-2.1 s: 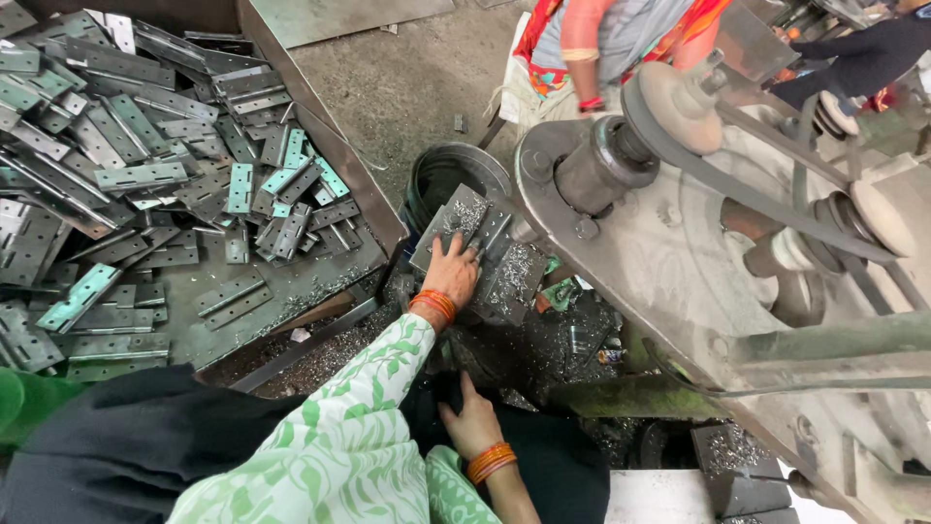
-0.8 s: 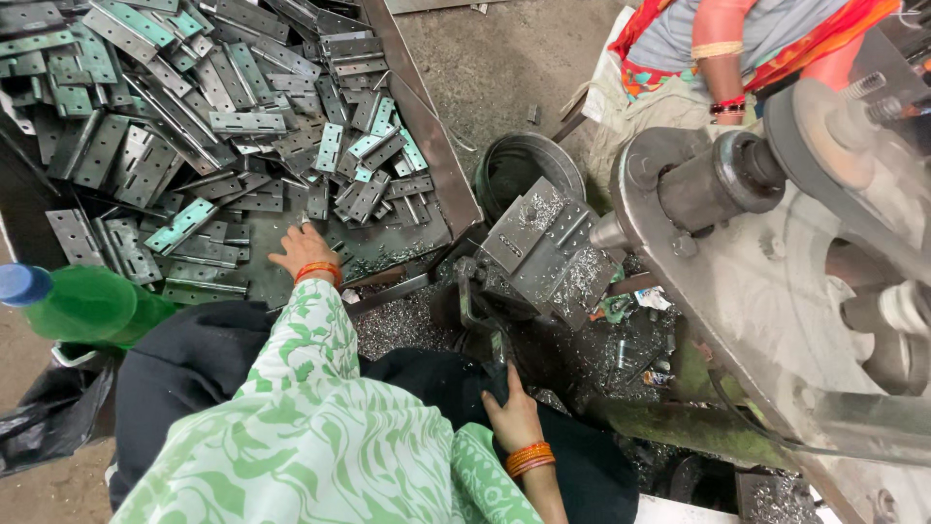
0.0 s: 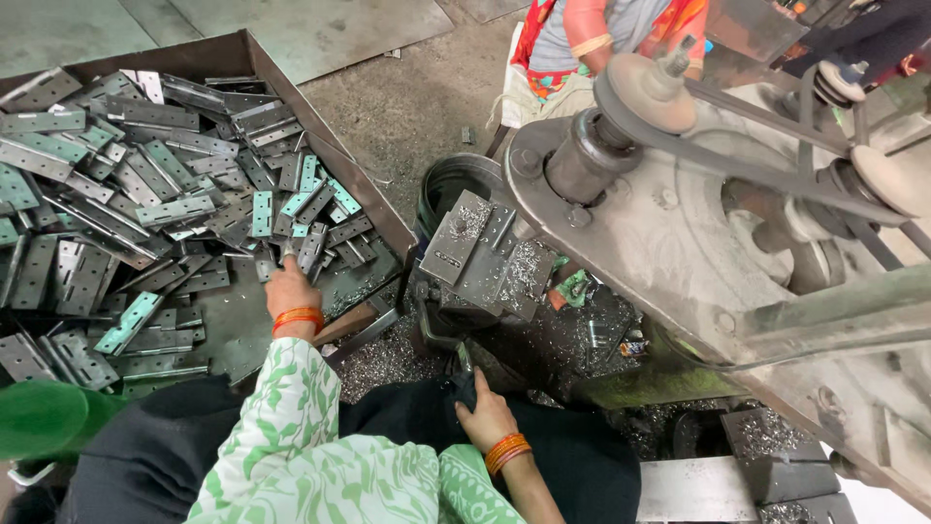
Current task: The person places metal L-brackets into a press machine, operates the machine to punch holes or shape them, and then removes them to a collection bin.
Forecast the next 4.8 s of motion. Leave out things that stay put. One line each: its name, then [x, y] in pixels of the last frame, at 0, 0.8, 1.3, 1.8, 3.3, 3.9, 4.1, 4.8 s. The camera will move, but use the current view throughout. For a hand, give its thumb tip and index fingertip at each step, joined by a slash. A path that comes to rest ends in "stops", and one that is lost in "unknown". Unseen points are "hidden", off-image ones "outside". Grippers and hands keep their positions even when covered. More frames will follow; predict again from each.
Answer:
metal hinge with holes: [288, 256] [491, 281] [490, 280] [493, 260] [492, 246] [496, 238] [500, 234] [497, 229]
machine lever with black grip: [464, 386] [469, 383] [468, 384] [470, 391] [464, 402] [459, 405] [472, 387] [470, 380]
left hand: [307, 286]/[292, 259] [471, 304]/[472, 286] [478, 295]/[475, 285] [476, 292]/[477, 280] [480, 274]/[482, 265] [481, 278]/[484, 267] [489, 276]/[488, 262] [487, 271]/[487, 260]
right hand: [457, 406]/[479, 365] [462, 402]/[487, 363] [465, 406]/[485, 369] [458, 412]/[486, 373] [458, 423]/[484, 379] [451, 426]/[478, 387] [464, 411]/[488, 372] [464, 404]/[488, 368]

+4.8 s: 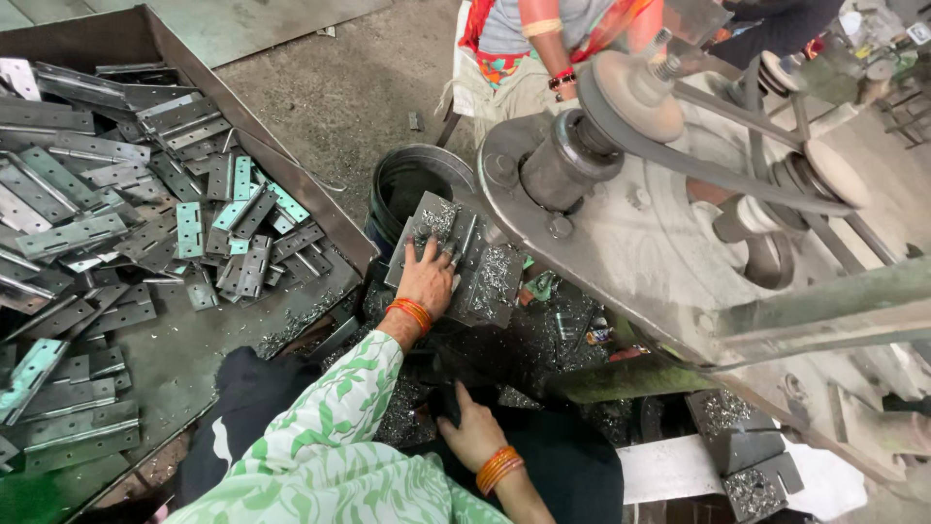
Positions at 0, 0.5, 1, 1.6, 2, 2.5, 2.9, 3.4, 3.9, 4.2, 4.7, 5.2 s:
metal hinge with holes: [465, 240] [455, 288] [445, 301] [456, 305] [444, 290] [457, 272] [460, 270] [460, 267] [457, 258] [458, 253] [462, 243] [469, 231]
machine lever with black grip: [445, 400] [443, 404] [460, 373] [446, 375] [446, 375] [442, 413] [443, 416] [436, 427] [432, 426] [442, 414] [431, 421] [436, 421]
left hand: [453, 280]/[451, 267] [428, 336]/[435, 316] [427, 320]/[438, 296] [428, 299]/[433, 273] [447, 326]/[438, 302] [447, 301]/[444, 292] [449, 303]/[446, 292] [446, 301]/[446, 290] [446, 287]/[446, 277] [445, 282]/[447, 271] [450, 286]/[450, 272] [455, 282]/[454, 269]
right hand: [441, 425]/[461, 382] [442, 423]/[460, 378] [455, 385]/[478, 343] [474, 335]/[478, 316] [452, 369]/[462, 336] [437, 442]/[460, 388] [436, 437]/[460, 386] [428, 444]/[452, 397] [429, 440]/[451, 394] [436, 434]/[455, 386] [427, 445]/[449, 398] [431, 443]/[452, 397]

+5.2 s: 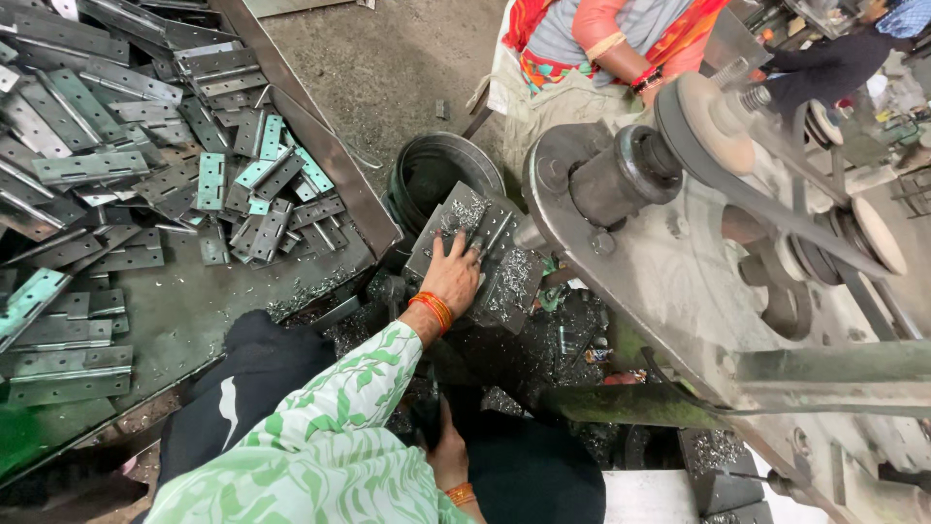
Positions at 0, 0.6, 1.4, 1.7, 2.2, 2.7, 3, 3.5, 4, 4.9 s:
metal hinge with holes: hidden hidden [283, 244] [283, 248] [285, 252] [443, 248] [456, 275] [472, 287] [476, 275] [481, 259]
machine lever with black grip: [429, 416] [446, 395] [447, 399] [443, 400] [447, 399] [440, 400] [441, 401] [443, 399] [431, 413] [427, 416]
left hand: [473, 281]/[472, 268] [323, 213]/[307, 193] [296, 253]/[296, 247] [297, 266]/[299, 257] [298, 270]/[299, 253] [443, 276]/[431, 242] [465, 337]/[477, 308] [453, 323]/[451, 303] [458, 300]/[458, 284] [462, 285]/[462, 276]
right hand: [419, 438]/[447, 395] [439, 413]/[459, 373] [439, 417]/[459, 373] [438, 417]/[459, 375] [439, 417]/[459, 376] [434, 418]/[458, 373] [434, 418]/[456, 373] [438, 418]/[461, 374] [421, 435]/[450, 386] [419, 436]/[449, 389]

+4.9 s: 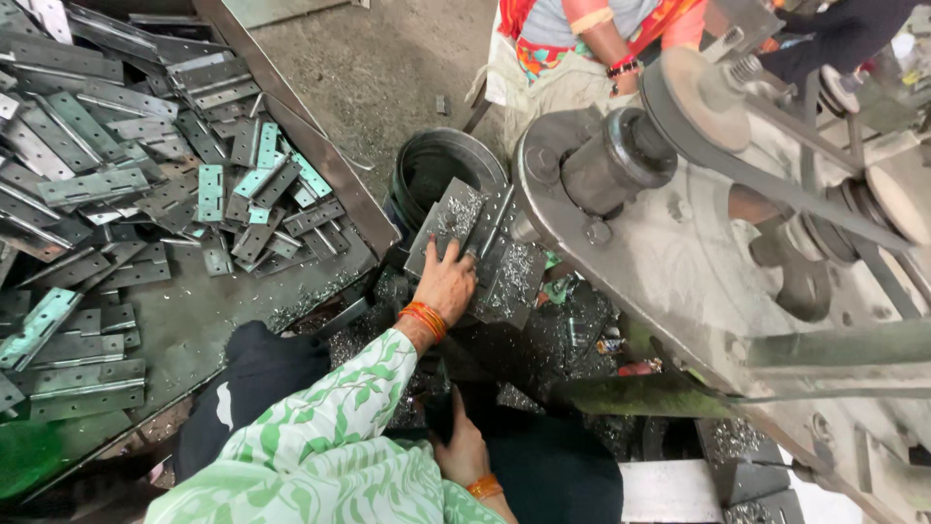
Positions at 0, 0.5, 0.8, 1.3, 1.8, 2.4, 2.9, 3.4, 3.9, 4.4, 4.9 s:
metal hinge with holes: [483, 250] [488, 240] [489, 231] [494, 226] [475, 280] [458, 298] [505, 295] [474, 273] [478, 264] [484, 248] [490, 240]
machine lever with black grip: [439, 412] [436, 417] [454, 396] [439, 407] [455, 395] [457, 393] [462, 383] [463, 370] [439, 421] stops
left hand: [466, 278]/[465, 269] [467, 276]/[468, 264] [473, 272]/[471, 254] [474, 265]/[475, 246] [446, 333]/[447, 313] [449, 322]/[458, 302] [457, 279]/[458, 257] [453, 309]/[455, 292] [456, 299]/[457, 283] [468, 280]/[470, 268] [471, 270]/[473, 256]
right hand: [434, 432]/[461, 383] [425, 434]/[453, 388] [447, 416]/[469, 371] [432, 424]/[459, 382] [450, 413]/[471, 367] [450, 400]/[474, 362] [513, 329]/[525, 309] [461, 374]/[477, 338] [426, 435]/[454, 394] [424, 435]/[457, 388] [432, 437]/[459, 387]

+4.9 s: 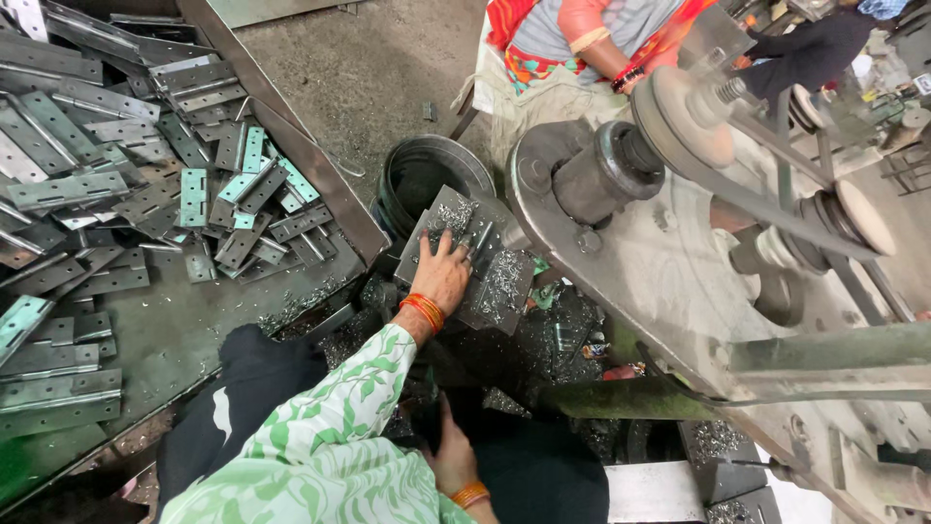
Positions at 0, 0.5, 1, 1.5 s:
machine lever with black grip: [428, 418] [437, 407] [452, 401] [447, 395]
left hand: [461, 273]/[463, 259] [460, 280]/[457, 264] [414, 247]/[410, 225] [259, 245]/[247, 226]
right hand: [420, 439]/[448, 389] [431, 428]/[454, 382] [442, 423]/[465, 378] [441, 417]/[458, 371]

